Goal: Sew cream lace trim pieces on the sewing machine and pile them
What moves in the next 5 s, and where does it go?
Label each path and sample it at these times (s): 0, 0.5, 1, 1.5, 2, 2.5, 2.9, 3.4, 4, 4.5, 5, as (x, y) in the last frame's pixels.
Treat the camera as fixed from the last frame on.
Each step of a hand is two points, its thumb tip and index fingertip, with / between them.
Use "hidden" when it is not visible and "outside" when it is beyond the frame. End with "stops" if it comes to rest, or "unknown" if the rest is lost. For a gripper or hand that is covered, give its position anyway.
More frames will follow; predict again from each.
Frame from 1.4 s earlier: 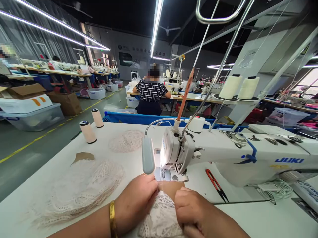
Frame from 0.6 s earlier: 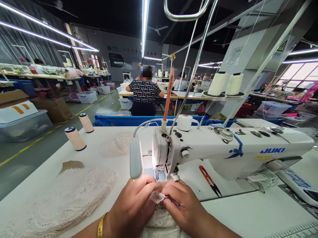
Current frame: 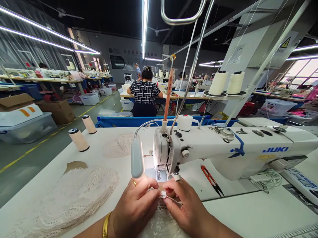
cream lace piece: (161, 219) (171, 225) (168, 210) (165, 200) (165, 197) (164, 190) (165, 180) (162, 184) (162, 182) (159, 180) (160, 181)
left hand: (153, 192)/(161, 196) (165, 210)/(161, 218) (158, 188)/(156, 202) (157, 189)/(157, 195) (157, 187)/(157, 193) (156, 189)/(160, 192) (159, 183)/(160, 187) (158, 195)/(159, 203) (155, 194)/(160, 198) (157, 181)/(159, 190) (152, 173)/(155, 172)
right hand: (168, 195)/(163, 195) (171, 205)/(173, 211) (167, 186)/(165, 187) (169, 189)/(160, 189) (168, 185)/(161, 190) (164, 194)/(161, 191) (166, 180)/(165, 188) (162, 202)/(165, 206) (166, 195)/(161, 196) (165, 187)/(158, 186) (167, 186)/(159, 182)

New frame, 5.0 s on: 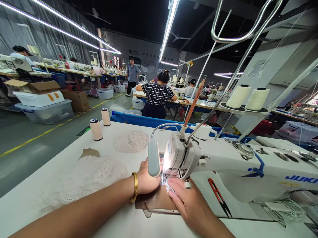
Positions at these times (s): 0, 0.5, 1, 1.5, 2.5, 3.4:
cream lace piece: (166, 183) (162, 184) (165, 191) (164, 189) (162, 186) (164, 180)
left hand: (158, 173)/(162, 174) (159, 192)/(160, 201) (163, 195)/(164, 202) (162, 194)/(163, 201) (160, 194)/(164, 204) (160, 184)/(163, 189)
right hand: (173, 190)/(165, 184) (174, 196)/(164, 197) (177, 196)/(167, 197) (178, 196)/(167, 196) (176, 197)/(165, 196) (176, 186)/(165, 176)

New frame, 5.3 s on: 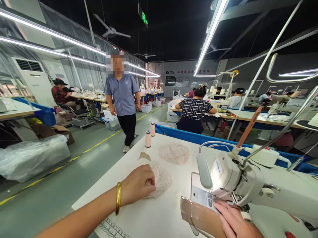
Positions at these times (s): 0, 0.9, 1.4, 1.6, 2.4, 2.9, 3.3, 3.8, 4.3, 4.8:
cream lace piece: (159, 180) outside outside outside (213, 229) (208, 217) (205, 210) (217, 232) stops
left hand: (152, 189)/(151, 190) (206, 212)/(203, 211) (213, 216)/(206, 216) (217, 218)/(217, 220) (219, 220)/(217, 220) unknown
right hand: (223, 217)/(212, 201) (215, 223)/(210, 219) (218, 216)/(217, 221) (221, 216)/(220, 223) (218, 217)/(217, 221) unknown

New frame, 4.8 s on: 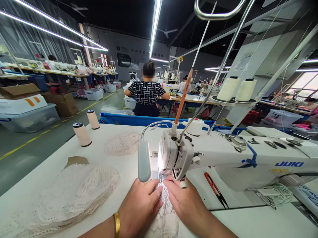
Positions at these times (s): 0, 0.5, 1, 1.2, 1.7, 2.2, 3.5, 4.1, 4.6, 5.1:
cream lace piece: (165, 213) (165, 210) (162, 188) (163, 188) (161, 191) (163, 196) (162, 183) (162, 181) (161, 180) (159, 177)
left hand: (157, 196)/(162, 194) (158, 210)/(160, 199) (154, 190)/(157, 191) (156, 195)/(156, 195) (164, 202)/(161, 205) (161, 211)/(161, 223) (162, 192)/(158, 203) (158, 195)/(159, 205) (154, 195)/(161, 202) (156, 184)/(158, 194)
right hand: (172, 187)/(163, 189) (171, 192)/(163, 188) (173, 189)/(167, 190) (171, 185)/(167, 189) (171, 187)/(169, 197) (166, 214)/(171, 221) (172, 194)/(165, 201) (173, 201)/(163, 202) (175, 199)/(163, 197) (177, 193)/(163, 189)

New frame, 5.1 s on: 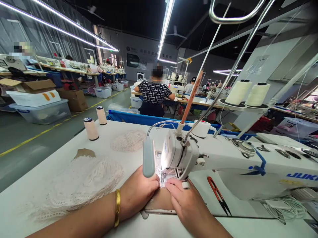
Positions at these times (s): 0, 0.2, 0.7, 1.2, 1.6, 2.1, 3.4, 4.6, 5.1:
cream lace piece: (161, 175) (161, 174) (157, 177) (165, 200) (165, 202) (166, 195) (160, 172) (149, 203) (152, 209)
left hand: (158, 182)/(159, 191) (157, 181)/(158, 190) (157, 184)/(154, 183) (157, 191)/(156, 199) (159, 197)/(159, 203) (159, 202)/(162, 211) (157, 181)/(160, 187) (150, 184)/(151, 185) (162, 192)/(155, 199)
right hand: (178, 193)/(164, 188) (177, 192)/(164, 186) (179, 189)/(164, 182) (178, 196)/(169, 199) (176, 198)/(167, 202) (176, 201)/(166, 204) (179, 191)/(164, 180) (166, 202)/(163, 211) (167, 195)/(166, 194)

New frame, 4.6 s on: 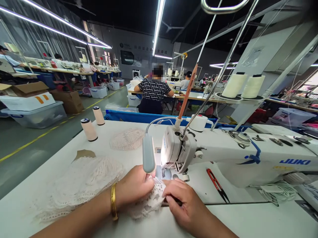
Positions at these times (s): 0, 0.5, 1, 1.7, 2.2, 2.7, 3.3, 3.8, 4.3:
cream lace piece: (152, 197) (155, 202) (157, 204) (158, 207) (160, 203) (158, 194) (160, 192) (159, 186) (159, 180)
left hand: (151, 180)/(152, 181) (163, 186)/(157, 193) (164, 187)/(158, 195) (163, 182)/(158, 188) (162, 183)/(164, 190) (159, 179)/(165, 182) (158, 177)/(164, 182) unknown
right hand: (167, 195)/(165, 204) (168, 188)/(167, 188) (167, 187)/(168, 194) (169, 182)/(169, 191) (171, 185)/(166, 192) (173, 183)/(163, 181) (173, 181)/(164, 176) unknown

